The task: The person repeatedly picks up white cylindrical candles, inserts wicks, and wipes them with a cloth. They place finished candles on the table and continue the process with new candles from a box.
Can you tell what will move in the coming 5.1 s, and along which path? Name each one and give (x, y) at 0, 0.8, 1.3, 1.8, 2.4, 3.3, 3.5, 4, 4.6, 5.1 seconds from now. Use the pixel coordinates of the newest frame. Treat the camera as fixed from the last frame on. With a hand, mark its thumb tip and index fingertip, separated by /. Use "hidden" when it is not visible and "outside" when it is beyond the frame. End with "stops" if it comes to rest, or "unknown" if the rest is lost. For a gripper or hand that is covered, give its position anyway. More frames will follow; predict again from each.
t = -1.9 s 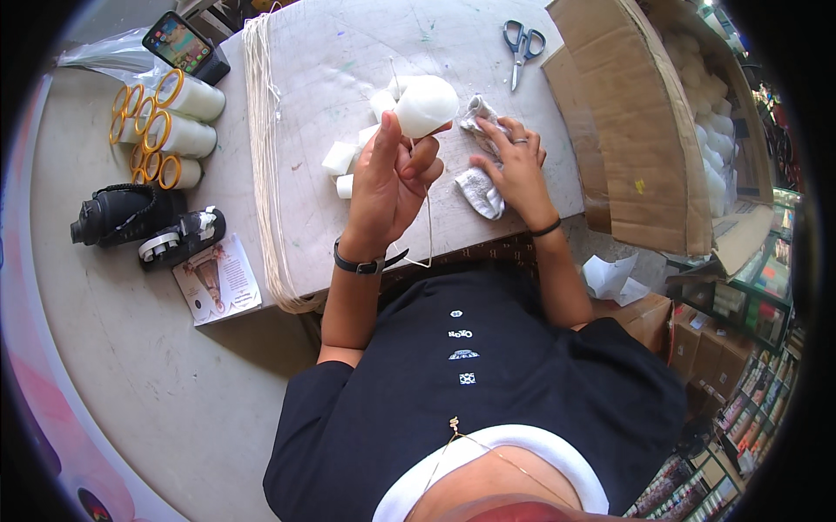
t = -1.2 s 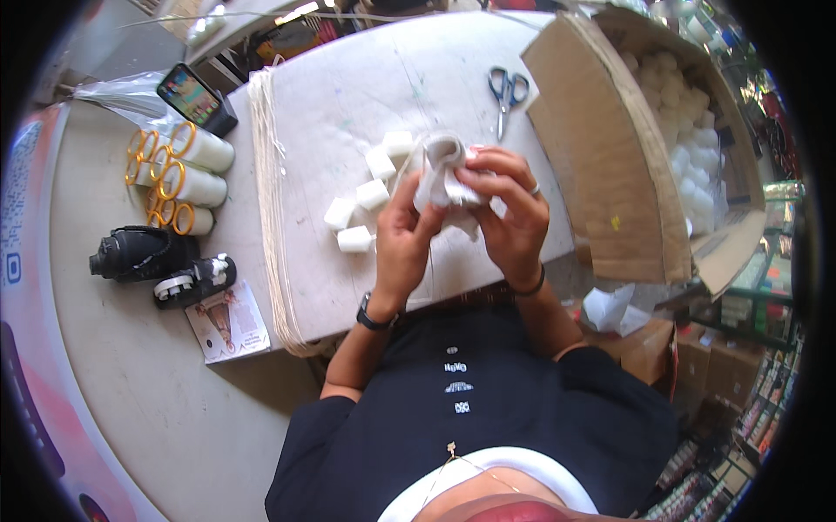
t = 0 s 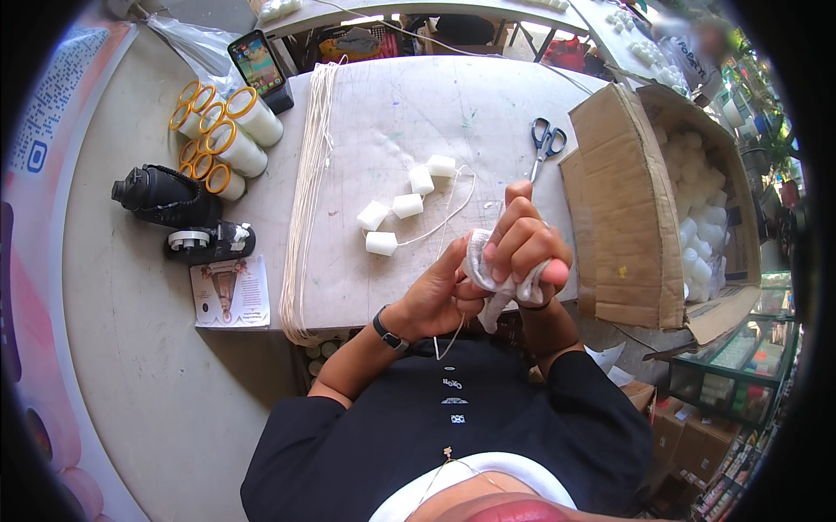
white cloth: (499, 277) (529, 226) (458, 204) (448, 213) (520, 250) (516, 226) (477, 247) stops
white cylindrical candle: hidden (405, 181) (439, 207) (444, 209) (451, 211) (459, 199) (466, 194) (500, 172) (501, 179) (486, 187)
long white wick string: (444, 222) (424, 270) (428, 299) (438, 308) (449, 305) (444, 304) (438, 290) (450, 191) (460, 201) (436, 228)
left hand: (454, 222)/(480, 259) (360, 174)/(426, 165) (421, 199)/(442, 166) (414, 178)/(464, 183) (402, 170)/(474, 200) (405, 166)/(476, 193) (422, 175)/(477, 191) (437, 204)/(437, 210) (448, 216)/(444, 209) (455, 210)/(449, 193)
right hand: (569, 280)/(516, 271) (596, 178)/(565, 146) (473, 164)/(438, 160) (449, 210)/(451, 170) (547, 267)/(534, 251) (513, 196)/(548, 150) (457, 214)/(474, 165) (535, 172)/(492, 150) (527, 184)/(502, 146) (504, 190)/(491, 151)

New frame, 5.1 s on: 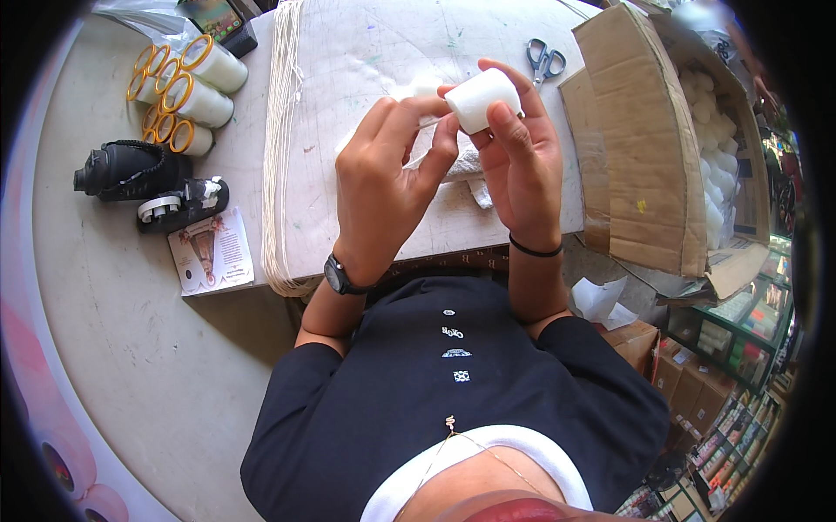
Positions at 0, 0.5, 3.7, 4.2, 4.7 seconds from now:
white cylindrical candle: (483, 100) (498, 88) hidden hidden hidden
long white wick string: (425, 150) (444, 105) (396, 40) (463, 25) (459, 125)
left hand: (447, 127)/(438, 108) (443, 108)/(429, 96) (335, 101)/(344, 68) (427, 87)/(420, 65) (402, 79)/(399, 67)

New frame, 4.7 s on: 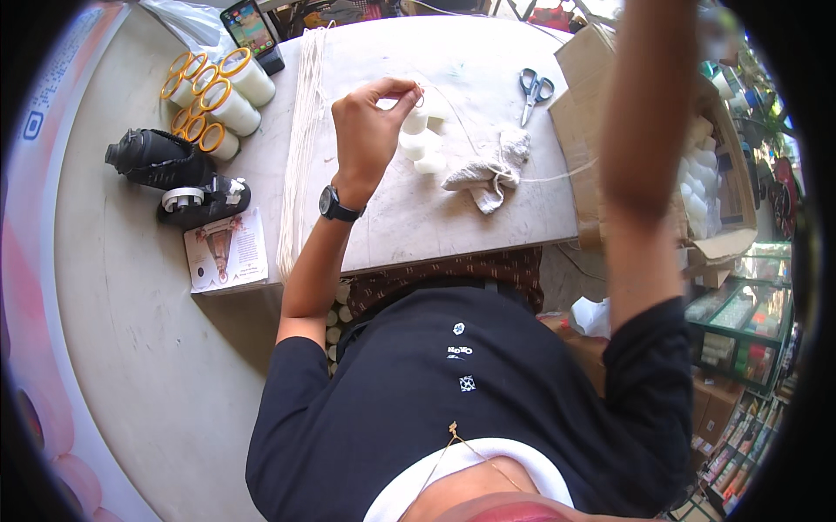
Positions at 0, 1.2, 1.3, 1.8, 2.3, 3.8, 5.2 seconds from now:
white cylindrical candle: hidden hidden hidden (379, 126) (380, 124) (378, 141) (377, 148)
long white wick string: (464, 130) (441, 110) (446, 99) (425, 47) (428, 68) (394, 79) (400, 83)
left hand: (419, 92)/(416, 83) (422, 113)/(424, 102) (417, 113)/(416, 103) (381, 103)/(379, 97) (377, 103)/(374, 99) (383, 112)/(392, 113) (384, 131)/(372, 100)
right hand: outside (457, 63)/(455, 104) (468, 53)/(476, 99) outside (482, 20)/(501, 49) (410, 49)/(407, 54) (425, 42)/(425, 45)

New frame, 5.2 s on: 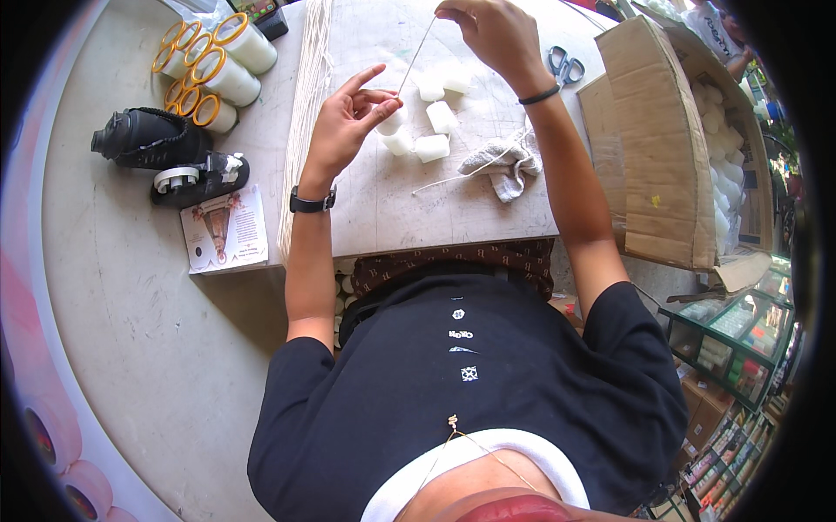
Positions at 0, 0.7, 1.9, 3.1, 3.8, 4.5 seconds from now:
white cylindrical candle: (388, 121) (412, 114) (424, 180) stops
white cylindrical candle: hidden hidden hidden (786, 191) (740, 435) (769, 246)
long white wick string: (418, 52) (475, 179) (418, 133) (405, 128) (404, 120) (401, 121)
left hand: (397, 105)/(385, 69) (382, 56)/(428, 79) (164, 193)/(207, 209) (517, 168)/(508, 137) (513, 161)/(512, 148) (512, 160)/(500, 148)
right hand: (450, 9)/(449, 12) (403, 14)/(398, 5) (495, 229)/(490, 193) unknown

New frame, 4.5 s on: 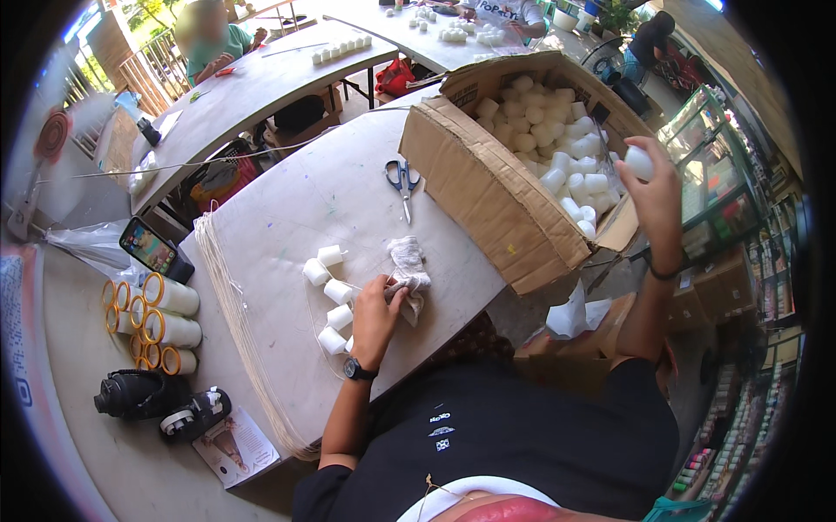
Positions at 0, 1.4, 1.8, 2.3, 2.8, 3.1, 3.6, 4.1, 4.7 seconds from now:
white cloth: (408, 271) (408, 271) (417, 248) (407, 262) (422, 222) (389, 261) (378, 300) (383, 314) (378, 314)
white cylindrical candle: (639, 163) (387, 270) (369, 280) (390, 297) (383, 281) (385, 287) (389, 297) (392, 307) (392, 309)
left hand: (403, 289)/(391, 286) (407, 277)/(388, 259) (399, 285)/(366, 269) (412, 304)/(381, 279) (406, 298)/(377, 266) (364, 286)/(369, 265) (368, 291)/(371, 292) (383, 304)/(382, 295) (366, 293)/(383, 301)
right hand: (626, 162)/(636, 143) (421, 255)/(407, 244) (431, 243)/(405, 240) (408, 264)/(397, 262) (436, 209)/(413, 205) (396, 286)/(383, 251) (386, 275)/(384, 278) (416, 270)/(388, 274) (404, 279)/(392, 275)

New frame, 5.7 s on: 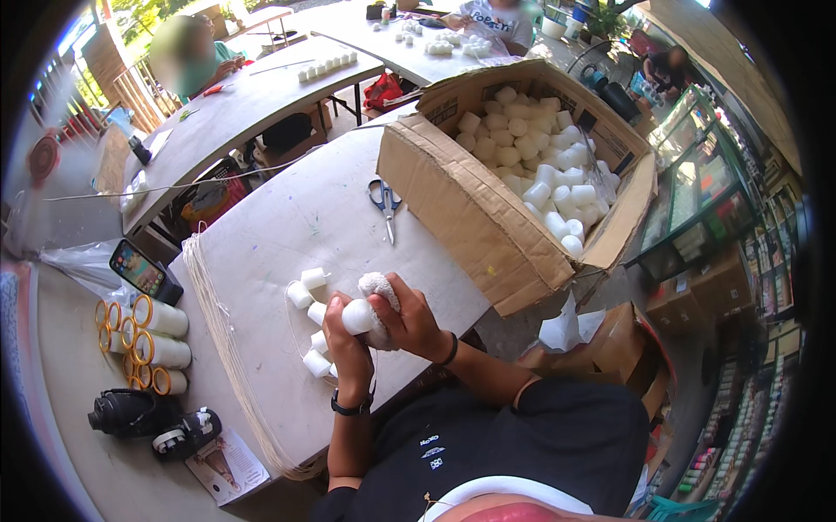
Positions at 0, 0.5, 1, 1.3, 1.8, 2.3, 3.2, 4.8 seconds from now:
white cloth: (379, 303) (358, 325) (368, 369) (384, 382) (390, 290) (381, 318) (397, 299) (377, 340)
white cylindrical candle: (359, 316) hidden hidden hidden (331, 320) (335, 315) (344, 305) (382, 251)
long white wick string: (291, 333) (291, 332) (291, 333) (290, 333) (292, 334) (293, 335) (293, 336) (365, 271)
left hand: (328, 304)/(350, 316) (353, 322)/(370, 312) (389, 334)/(390, 329) (378, 330)/(392, 341) (312, 328)/(335, 310) (352, 319)/(371, 296) (359, 310)/(340, 290) (365, 288)/(355, 276)
right hand: (372, 299)/(370, 292) (367, 318)/(362, 316) (367, 372)/(372, 357) (389, 394)/(393, 364) (419, 278)/(374, 271) (368, 323)/(371, 312) (421, 263)/(408, 278) (417, 236)/(368, 236)

